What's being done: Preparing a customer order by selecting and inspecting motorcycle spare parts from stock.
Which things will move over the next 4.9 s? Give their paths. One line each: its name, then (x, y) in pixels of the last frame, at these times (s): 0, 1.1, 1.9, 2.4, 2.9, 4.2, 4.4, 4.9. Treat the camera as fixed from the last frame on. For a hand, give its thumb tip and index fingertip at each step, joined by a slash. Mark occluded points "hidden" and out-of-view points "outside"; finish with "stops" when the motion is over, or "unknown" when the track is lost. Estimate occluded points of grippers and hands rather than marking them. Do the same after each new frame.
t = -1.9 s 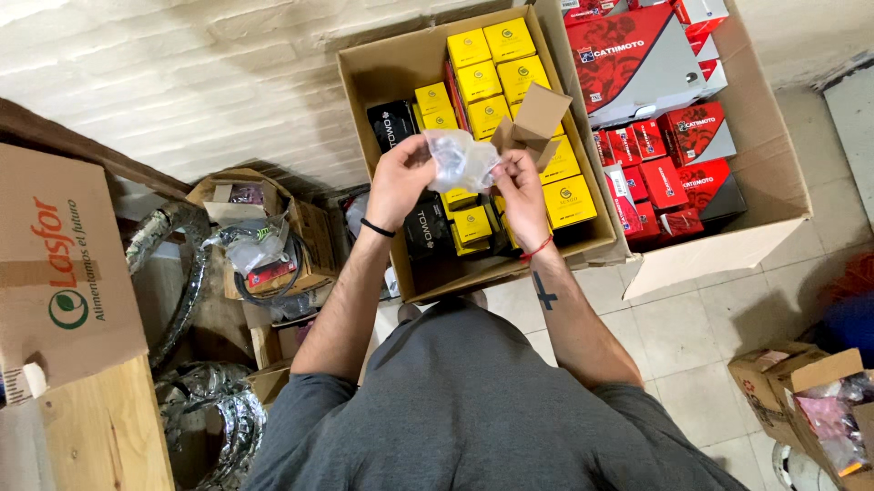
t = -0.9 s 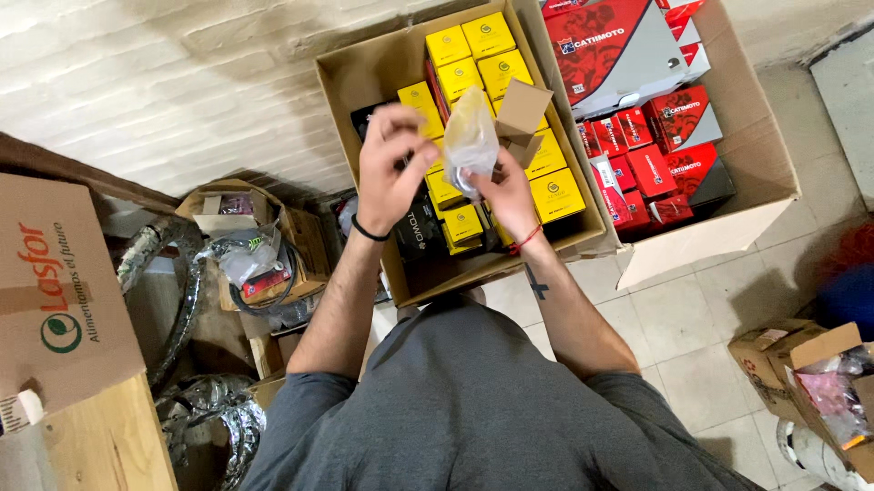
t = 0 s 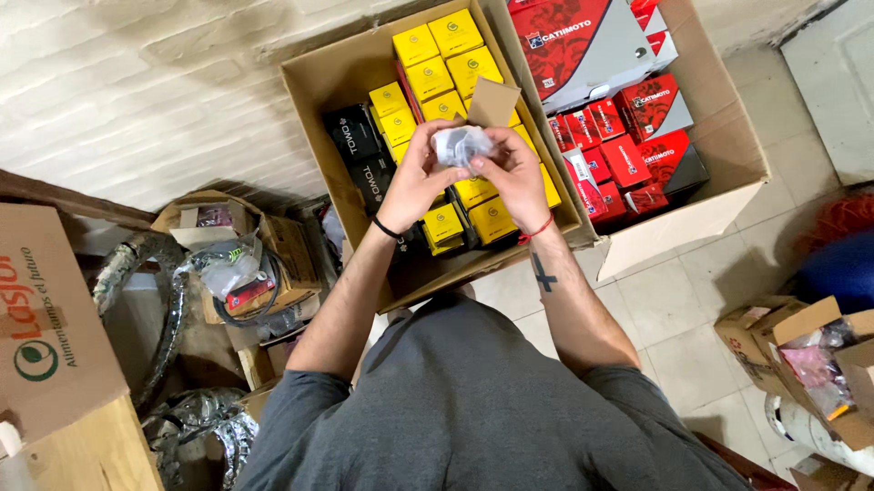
metal part in clear plastic bag: (462, 147) (474, 162) (433, 168) hidden hidden hidden hidden hidden
small yellow parts box: (492, 115) (478, 143) (428, 167) (417, 175) (409, 166) (388, 94) stops
left hand: (474, 170)/(456, 121) (470, 147)/(475, 142) (412, 161)/(409, 142) (391, 169)/(400, 145) (414, 195)/(422, 179) (394, 107)/(367, 106) (397, 103)/(377, 108) (304, 95)/(295, 79)
right hand: (470, 161)/(482, 132) (460, 186)/(489, 124) (461, 186)/(447, 140) (433, 170)/(435, 145) (430, 161)/(427, 140) (538, 175)/(526, 173) (541, 177)/(527, 175) (538, 178)/(526, 181)

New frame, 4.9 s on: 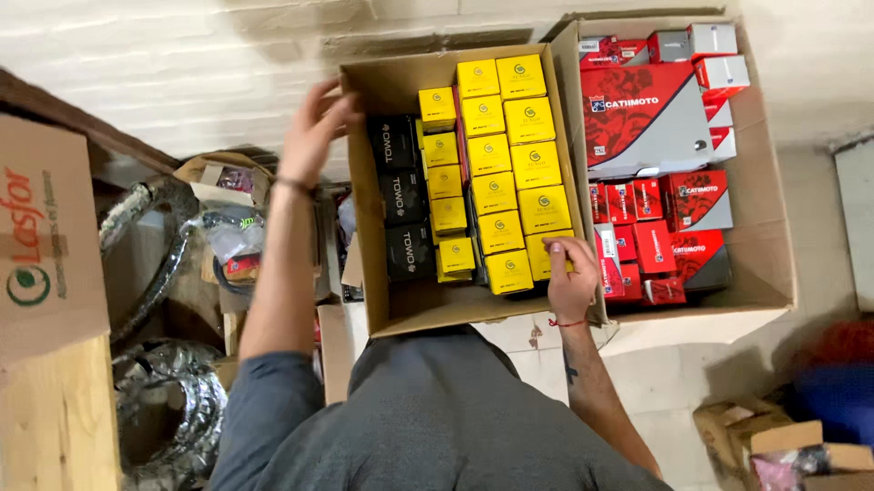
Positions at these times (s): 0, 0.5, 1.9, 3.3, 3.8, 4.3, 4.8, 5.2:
left hand: (350, 103)/(346, 82) (326, 389)/(316, 383) outside outside outside outside outside outside
right hand: (560, 242)/(547, 241) (436, 296)/(424, 295) (225, 412)/(230, 402) outside outside outside outside outside

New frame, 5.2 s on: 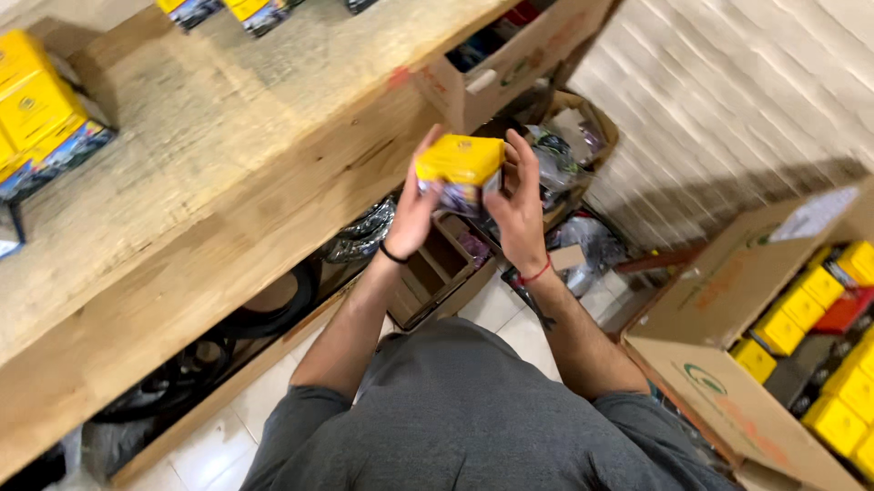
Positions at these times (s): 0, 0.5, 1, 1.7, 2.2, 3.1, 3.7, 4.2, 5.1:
yellow and black parts box: (460, 172) (504, 203) (563, 269) (641, 354) (729, 398) (805, 453) (849, 441) outside outside
left hand: (456, 186)/(441, 131) (466, 177)/(524, 165) (543, 306)/(542, 251) (625, 393)/(686, 376) (706, 427)/(810, 416) outside outside outside outside
right hand: (471, 195)/(509, 133) (544, 288)/(566, 235) (521, 326)/(608, 295) (609, 372)/(700, 395) (699, 418)/(798, 442) (775, 482)/outside (815, 461)/outside (863, 408)/outside outside

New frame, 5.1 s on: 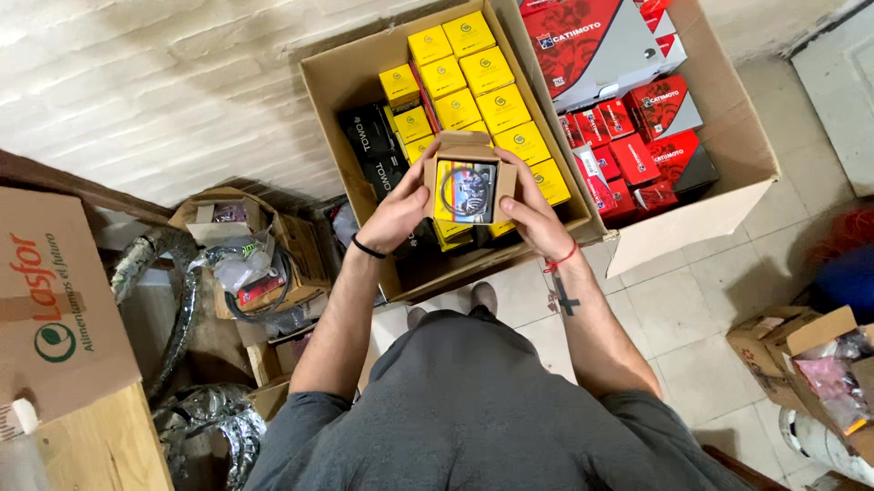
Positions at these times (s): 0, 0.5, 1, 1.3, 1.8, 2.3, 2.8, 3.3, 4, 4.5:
yellow and black parts box: (466, 187) (483, 163) (490, 163) (496, 163) (503, 165) (493, 163) (487, 166) (468, 174) stops
printed card with barcode: (464, 191) (477, 166) (456, 167) (433, 163) (438, 166) (483, 166) (484, 172) (469, 177) hidden hidden
left hand: (436, 190)/(440, 143) (459, 171)/(463, 158) (470, 191)/(459, 149) (403, 178)/(435, 156) (411, 181)/(444, 162) (485, 189)/(473, 149) (483, 188)/(477, 164) (449, 177)/(429, 154) (451, 187)/(453, 169) (464, 203)/(476, 187)
right hand: (498, 202)/(496, 153) (492, 193)/(516, 138) (501, 195)/(517, 138) (515, 189)/(530, 128) (522, 192)/(539, 130) (510, 191)/(530, 132) (500, 190)/(517, 134) (506, 182)/(498, 131) (480, 182)/(476, 151) (511, 160)/(484, 144)

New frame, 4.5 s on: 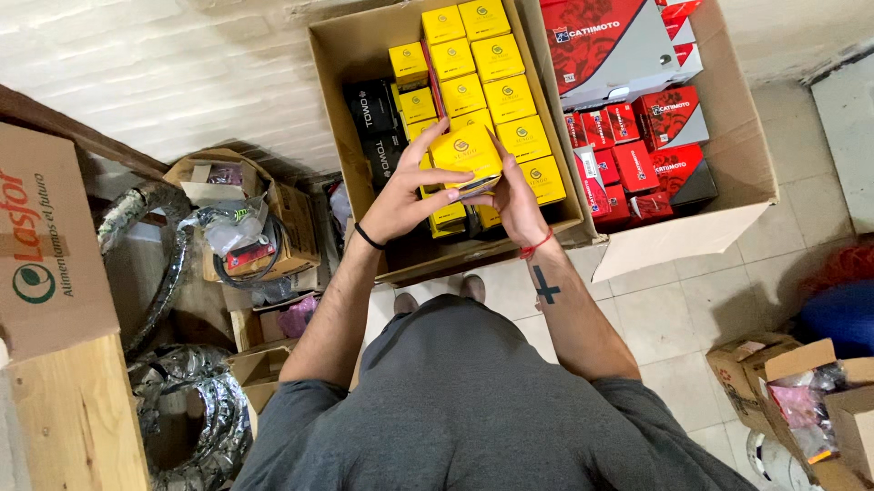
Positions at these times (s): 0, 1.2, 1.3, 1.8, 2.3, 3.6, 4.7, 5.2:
yellow and black parts box: (466, 161) (468, 147) (467, 147) (462, 152) (460, 148) (524, 158) (518, 178) (495, 160)
small yellow parts box: (449, 214) (449, 214) (449, 214) (449, 214) (449, 214) (448, 214) (487, 88) (492, 89)
left hand: (458, 191)/(473, 176) (457, 168)/(467, 136) (459, 171)/(475, 153) (461, 179)/(474, 167) (453, 173)/(459, 135) (442, 216)/(442, 197) (489, 115)/(480, 64) (492, 179)/(472, 157)
right hand: (511, 152)/(488, 134) (487, 152)/(479, 131) (490, 150)/(477, 134) (482, 152)/(472, 138) (468, 158)/(480, 131) (511, 194)/(549, 130) (515, 214)/(544, 150) (485, 195)/(528, 121)

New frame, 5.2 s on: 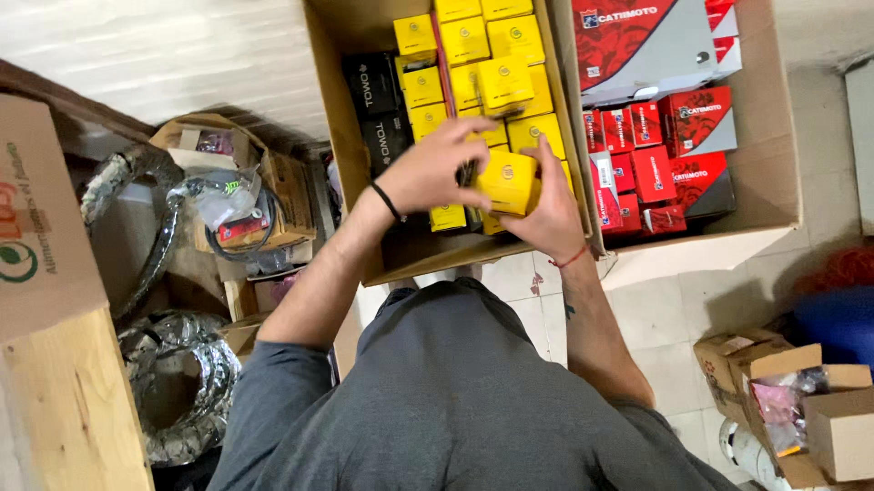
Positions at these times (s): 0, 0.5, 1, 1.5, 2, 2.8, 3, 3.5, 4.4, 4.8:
yellow and black parts box: (504, 181) (434, 174) (450, 208) stops
small yellow parts box: (505, 85) (505, 85) (505, 85) (505, 85) (505, 85) (415, 42) (418, 43) (419, 27) stops
left hand: (498, 197)/(479, 171) (442, 205)/(443, 142) (446, 208)/(454, 183) (448, 219)/(453, 186) (459, 120)/(441, 134) (423, 64)/(396, 49) (413, 63)/(404, 51) (415, 46)/(401, 47) (442, 163)/(442, 148) (436, 181)/(431, 146)
right hand: (489, 208)/(544, 134) (538, 186)/(552, 141) (596, 196)/(594, 177) (593, 195)/(587, 184) stops

